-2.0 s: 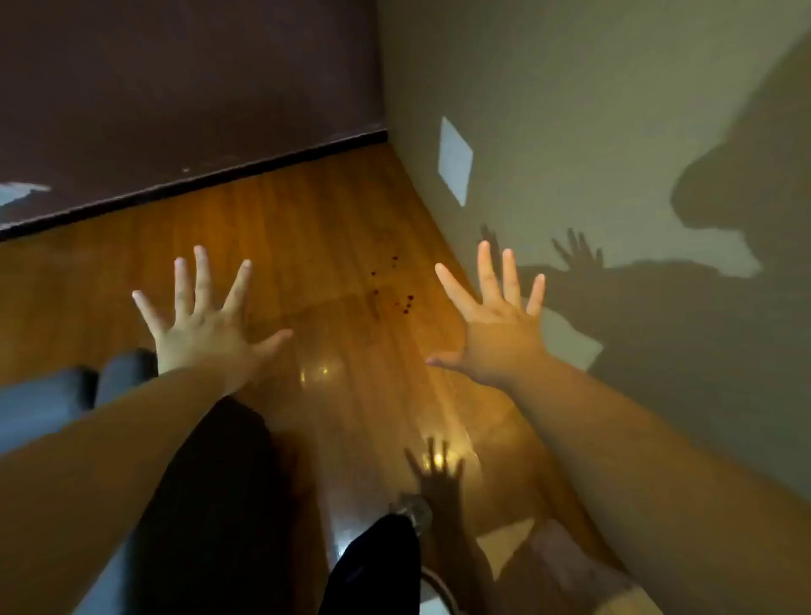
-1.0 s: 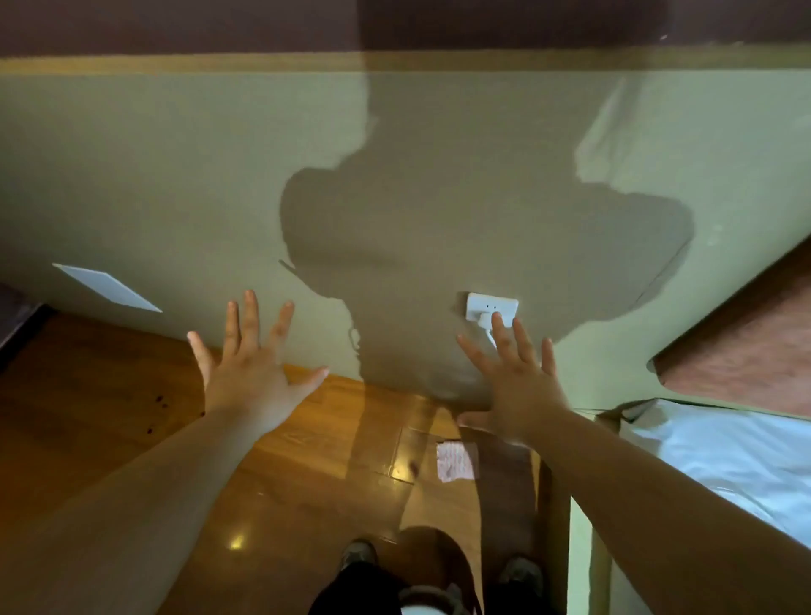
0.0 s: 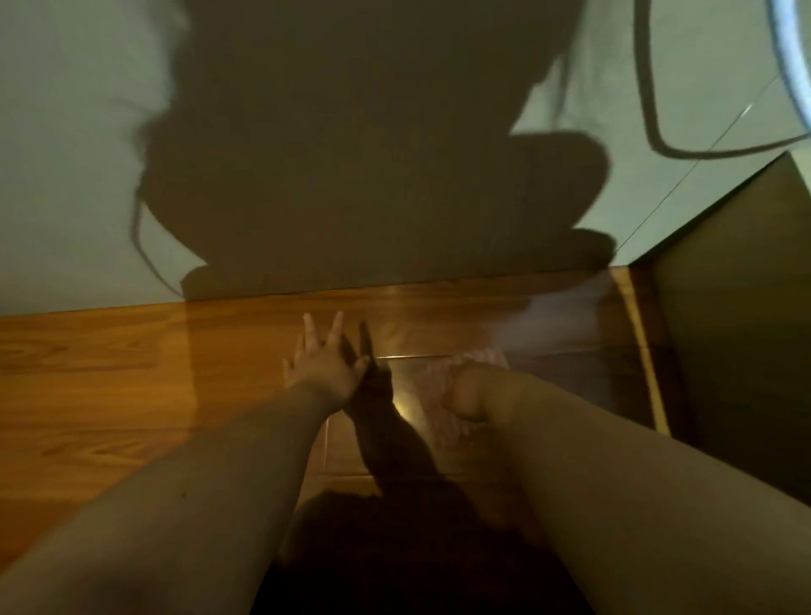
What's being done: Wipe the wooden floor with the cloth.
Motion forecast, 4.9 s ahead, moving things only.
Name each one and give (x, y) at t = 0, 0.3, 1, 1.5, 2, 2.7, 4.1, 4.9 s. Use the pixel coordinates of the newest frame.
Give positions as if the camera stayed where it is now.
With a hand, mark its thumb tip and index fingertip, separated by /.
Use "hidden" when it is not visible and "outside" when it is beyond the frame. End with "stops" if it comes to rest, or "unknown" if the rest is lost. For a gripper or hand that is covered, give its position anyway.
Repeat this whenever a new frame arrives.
pink and white striped cloth: (461, 384) (467, 388) (578, 308) (547, 293) (502, 311) (560, 382) (554, 562) outside
left hand: (365, 355)/(336, 307) (372, 387)/(358, 340) (400, 393)/(388, 319) (405, 390)/(390, 318) (405, 390)/(390, 322) (407, 453)/(390, 380) (395, 558)/(397, 463) (384, 568)/(395, 477)
right hand: (439, 403)/(442, 392) (451, 424)/(439, 383) (558, 311)/(575, 297) (537, 295)/(546, 289) (495, 330)/(499, 311) (540, 411)/(535, 367) (534, 588)/(527, 557) outside

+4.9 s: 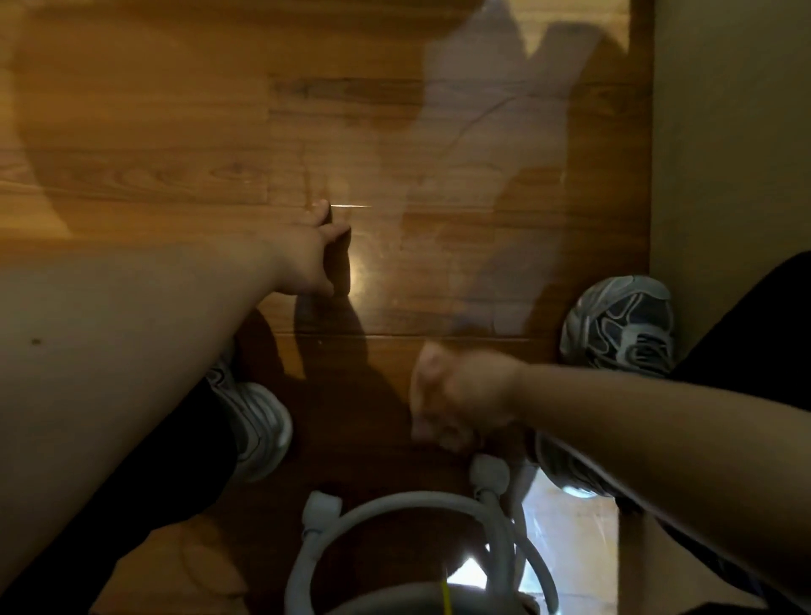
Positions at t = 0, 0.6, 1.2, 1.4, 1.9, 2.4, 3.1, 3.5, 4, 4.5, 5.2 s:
pink and white striped cloth: (440, 396) (387, 437) (346, 372) (345, 382) (329, 319) (293, 287) (236, 291) (298, 321) (351, 250) (223, 180) (264, 138)
left hand: (331, 292)/(344, 216) (297, 292)/(312, 221) (271, 254)/(295, 210) (270, 251)/(293, 209) (262, 237)/(281, 192) (304, 301)/(292, 242) (233, 313)/(222, 269) (306, 352)/(320, 306) (366, 286)/(381, 236) (262, 199)/(252, 159) (299, 155)/(284, 103)
right hand: (437, 413)/(433, 418) (393, 465)/(380, 458) (366, 382)/(337, 358) (362, 408)/(334, 394) (334, 359)/(306, 341) (486, 181)/(486, 149) (415, 245)/(411, 198) (419, 229)/(411, 181) (401, 186)/(396, 138) (398, 171)/(396, 122) (430, 155)/(450, 98)

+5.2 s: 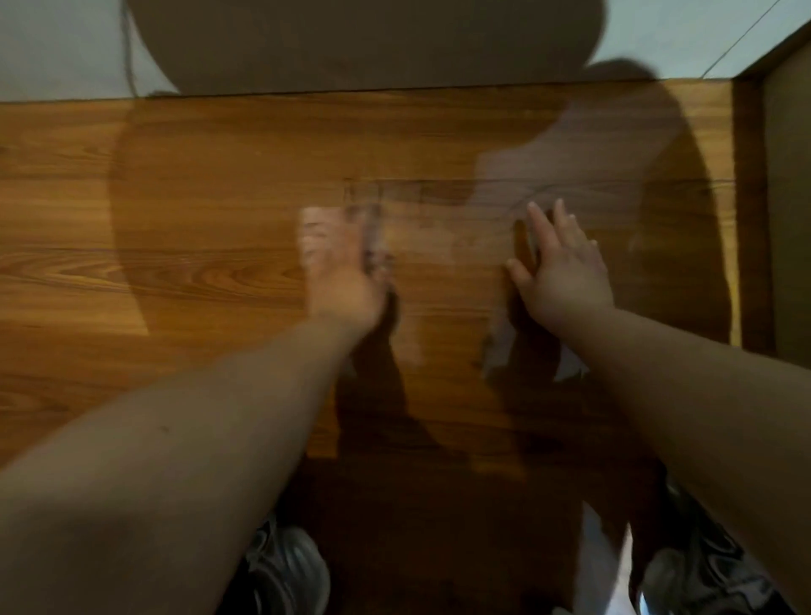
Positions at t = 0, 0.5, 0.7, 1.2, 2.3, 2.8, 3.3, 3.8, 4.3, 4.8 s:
pink and white striped cloth: (340, 243) (243, 224) (353, 200) (235, 178) (325, 130) (432, 160) (275, 193) (167, 274) (309, 299) (428, 326)
left hand: (373, 259)/(361, 209) (265, 222)/(225, 205) (380, 225)/(366, 180) (264, 178)/(225, 163) (343, 136)/(317, 110) (432, 194)/(441, 147) (309, 218)/(270, 189) (198, 283)/(172, 251) (313, 337)/(314, 291) (426, 390)/(446, 341)
right hand: (511, 258)/(533, 200) (508, 234)/(516, 186) (507, 201)/(511, 166) (508, 166)/(526, 129) (504, 151)/(510, 114) (489, 156)/(498, 114) (489, 155)/(496, 116) (479, 221)/(476, 178) (462, 264)/(458, 223) (466, 267)/(462, 229)

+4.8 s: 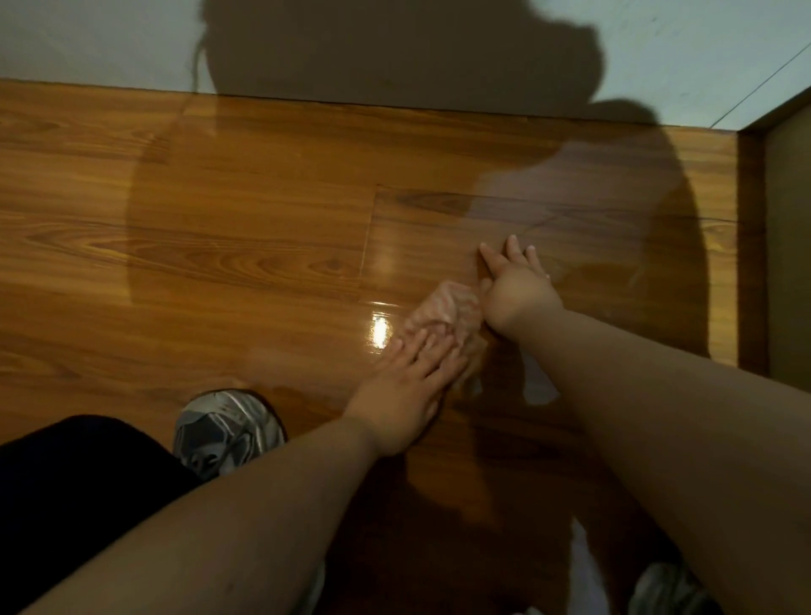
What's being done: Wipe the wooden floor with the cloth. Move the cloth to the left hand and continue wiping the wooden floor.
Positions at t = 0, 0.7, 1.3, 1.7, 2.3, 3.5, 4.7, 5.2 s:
pink and white striped cloth: (444, 327) (390, 449) (427, 367) (402, 300) (341, 180) (326, 168) (286, 329) (346, 540)
left hand: (436, 389)/(459, 343) (387, 493)/(413, 455) (429, 404)/(457, 367) (390, 298)/(402, 286) (313, 173)/(314, 143) (285, 356)/(217, 327) (266, 501)/(214, 479) (258, 610)/(179, 606)
right hand: (484, 275)/(482, 241) (507, 297)/(505, 263) (513, 301)/(504, 276) (452, 296)/(421, 296) (346, 147)/(330, 108) (350, 153)/(337, 145) (307, 353)/(280, 317) (355, 549)/(321, 591)

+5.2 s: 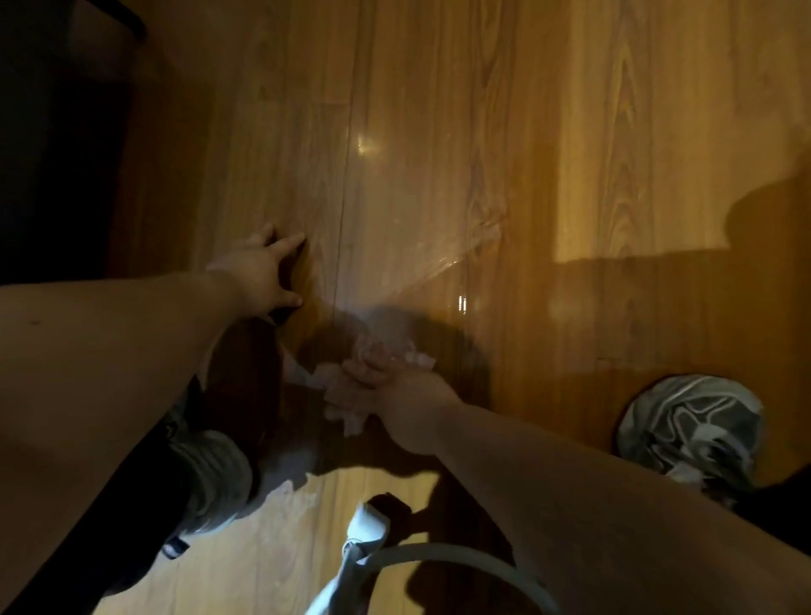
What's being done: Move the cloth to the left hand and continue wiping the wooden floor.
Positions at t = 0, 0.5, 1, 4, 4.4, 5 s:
pink and white striped cloth: (374, 380) (459, 278) (455, 292) (331, 274) (273, 230) (185, 162)
left hand: (302, 299)/(299, 228) (274, 287)/(273, 218) (256, 266)/(256, 207) (332, 319)/(356, 296) unknown
right hand: (369, 392)/(331, 364) (443, 308)/(438, 270) (444, 318)/(438, 272) (389, 217)/(397, 184) (403, 229)/(414, 189) (429, 217)/(438, 173)

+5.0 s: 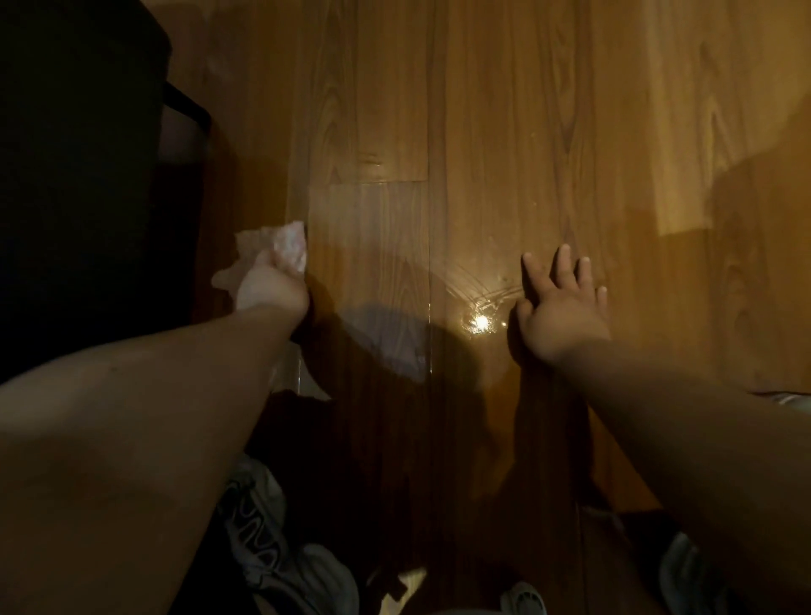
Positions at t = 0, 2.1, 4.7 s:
pink and white striped cloth: (266, 257) (412, 197) (623, 119)
left hand: (299, 272)/(281, 254) (413, 214)/(420, 189) (390, 241)/(353, 176)
right hand: (523, 295)/(529, 247) (531, 219)/(528, 190) (586, 133)/(589, 105)

